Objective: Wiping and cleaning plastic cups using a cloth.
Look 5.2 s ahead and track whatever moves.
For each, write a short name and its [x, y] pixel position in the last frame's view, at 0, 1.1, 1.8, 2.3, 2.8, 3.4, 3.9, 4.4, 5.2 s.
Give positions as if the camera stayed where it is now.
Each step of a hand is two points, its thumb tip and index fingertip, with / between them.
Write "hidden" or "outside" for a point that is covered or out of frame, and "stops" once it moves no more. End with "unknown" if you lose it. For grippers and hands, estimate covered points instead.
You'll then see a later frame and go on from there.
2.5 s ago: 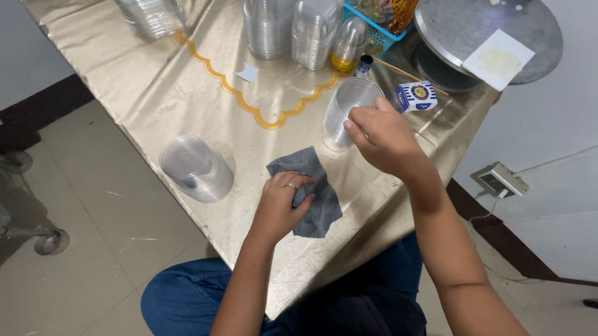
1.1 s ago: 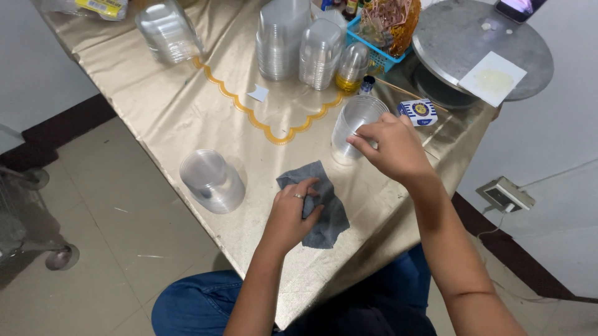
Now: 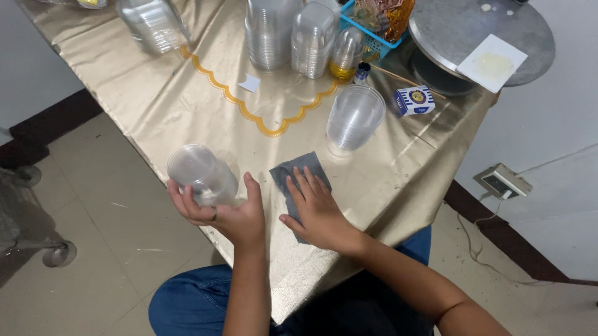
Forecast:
gray cloth: [297, 182] [269, 182] [260, 189] [268, 180] [270, 186] [269, 185] [254, 164] [284, 172] [297, 175]
stack of clear plastic cups: [203, 176] [237, 172] [221, 180] [234, 175] [237, 181] [237, 179] [232, 159] [232, 151] [232, 151]
clear plastic cup: hidden hidden hidden hidden hidden [206, 191] [249, 200] [294, 191] [266, 177]
left hand: [245, 175]/[192, 185] [257, 181]/[208, 161] [219, 188]/[190, 171] [243, 182]/[206, 167] [249, 195]/[204, 179] [224, 197]/[181, 186] [286, 207]/[219, 205] [304, 205]/[268, 169] [287, 183]/[247, 163]
right hand: [283, 219]/[291, 179] [281, 182]/[280, 143] [244, 218]/[254, 161] [250, 204]/[258, 154] [258, 222]/[253, 163] [253, 218]/[254, 158] [242, 200]/[258, 150] [276, 179]/[284, 154] [299, 158]/[297, 154]

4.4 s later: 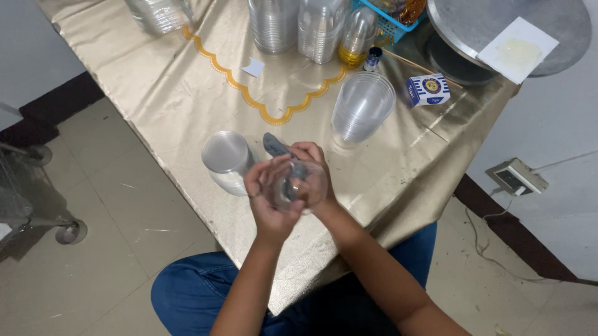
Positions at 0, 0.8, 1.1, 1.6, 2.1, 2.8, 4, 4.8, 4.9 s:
gray cloth: [285, 163] [299, 167] [293, 166] [281, 171] [274, 180] [280, 183] [289, 190] [298, 175] [297, 171]
clear plastic cup: [294, 186] [265, 170] [270, 173] [278, 169] [276, 173] [279, 175] [283, 181] [293, 173] [294, 166]
left hand: [305, 201]/[267, 162] [288, 176]/[246, 154] [282, 182]/[239, 159] [286, 178]/[250, 151] [285, 182]/[250, 154] [299, 187]/[257, 154] [292, 201]/[259, 158] [308, 189]/[273, 150] [301, 186]/[267, 150]
right hand: [277, 171]/[285, 145] [301, 149]/[299, 144] [299, 155]/[301, 148] [292, 179]/[284, 166] [309, 204]/[279, 177] [312, 195]/[280, 181] [358, 194]/[304, 189] [306, 178]/[294, 167] [305, 175]/[296, 162]

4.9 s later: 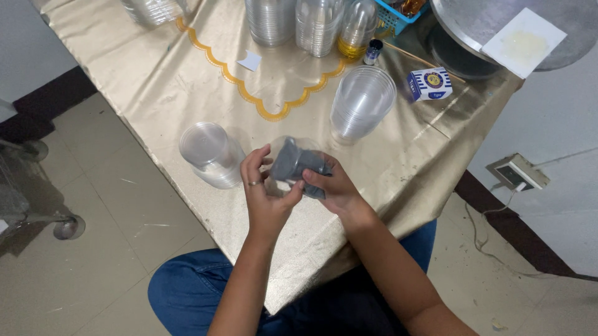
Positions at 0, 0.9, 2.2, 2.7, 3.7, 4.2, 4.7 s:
gray cloth: [299, 168] [292, 163] [284, 177] [293, 176] [304, 171] [305, 169] [303, 176]
clear plastic cup: [295, 163] [293, 158] [281, 166] [285, 167] [293, 162] [295, 160] [296, 171]
left hand: [303, 183]/[268, 147] [289, 173]/[266, 150] [301, 181]/[256, 144] [304, 183]/[258, 143] [310, 189]/[259, 143] [306, 188]/[263, 144] [307, 193]/[247, 147]
right hand: [307, 173]/[298, 159] [287, 178]/[291, 171] [315, 177]/[283, 171] [333, 157]/[296, 165] [351, 148]/[308, 153] [351, 149]/[306, 150] [344, 156]/[301, 158]

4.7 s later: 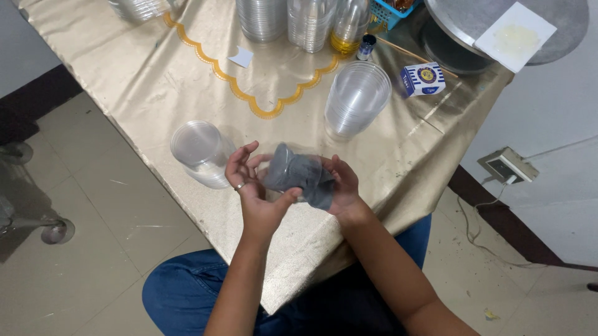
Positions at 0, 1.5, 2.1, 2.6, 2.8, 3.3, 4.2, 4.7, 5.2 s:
gray cloth: [299, 175] [315, 171] [300, 175] [293, 179] [295, 179] [305, 173] [301, 170] [302, 173] [306, 172]
clear plastic cup: [292, 170] [304, 160] [295, 164] [287, 169] [289, 169] [297, 162] [294, 158] [291, 162] [296, 158]
left hand: [304, 193]/[242, 147] [287, 179]/[243, 154] [289, 183]/[272, 161] [287, 176]/[270, 159] [288, 177]/[271, 160] [291, 180]/[272, 159] [282, 180]/[264, 150] [283, 180]/[251, 150] [282, 182]/[256, 151]
right hand: [340, 154]/[296, 157] [356, 147]/[303, 146] [345, 156]/[300, 155] [321, 174]/[284, 161] [342, 160]/[296, 160] [362, 148]/[296, 147] [354, 146]/[298, 145] [357, 151]/[294, 150] [361, 149]/[296, 144]

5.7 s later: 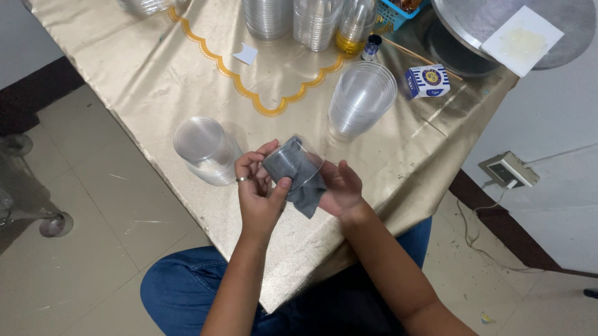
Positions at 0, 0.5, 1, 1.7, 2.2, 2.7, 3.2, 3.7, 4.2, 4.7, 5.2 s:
gray cloth: [296, 175] [308, 167] [304, 179] [315, 181] [313, 178] [302, 179] [298, 182] [307, 171] [309, 167] [305, 167] [303, 171]
clear plastic cup: [292, 163] [298, 153] [294, 170] [297, 173] [302, 171] [297, 166] [296, 170] [299, 157] [301, 157] [296, 159] [293, 163]
left hand: [289, 179]/[262, 156] [285, 172]/[266, 143] [290, 193]/[266, 165] [306, 203]/[253, 153] [297, 191]/[253, 150] [285, 191]/[277, 149] [288, 183]/[279, 148] [291, 175]/[280, 146] [290, 179]/[279, 145] [285, 183]/[273, 148] [284, 173]/[270, 156]
right hand: [348, 161]/[300, 155] [366, 151]/[303, 141] [370, 161]/[304, 159] [379, 162]/[305, 160] [378, 160]/[306, 157] [365, 165]/[305, 156] [356, 177]/[296, 166] [370, 160]/[305, 148] [370, 154]/[307, 144] [355, 154]/[306, 145] [352, 155]/[304, 149]

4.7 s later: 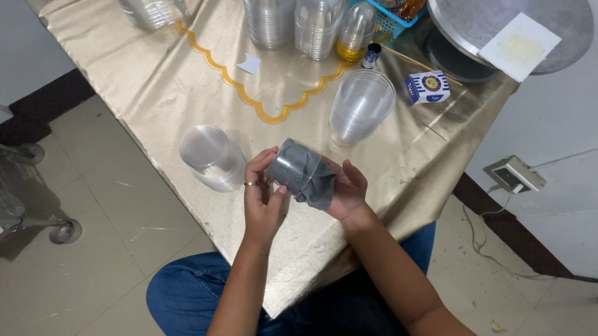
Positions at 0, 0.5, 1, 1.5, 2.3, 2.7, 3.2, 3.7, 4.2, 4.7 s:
gray cloth: [304, 174] [302, 177] [303, 177] [303, 177] [301, 177] [294, 182] [302, 180] [309, 173] [295, 183] [305, 183]
right hand: [352, 160]/[304, 152] [350, 161]/[302, 156] [347, 161]/[301, 156] [347, 161]/[299, 155] [336, 166]/[300, 159] [320, 179]/[285, 170] [350, 160]/[303, 162] [359, 152]/[303, 149] [333, 169]/[287, 166] [351, 163]/[305, 162]

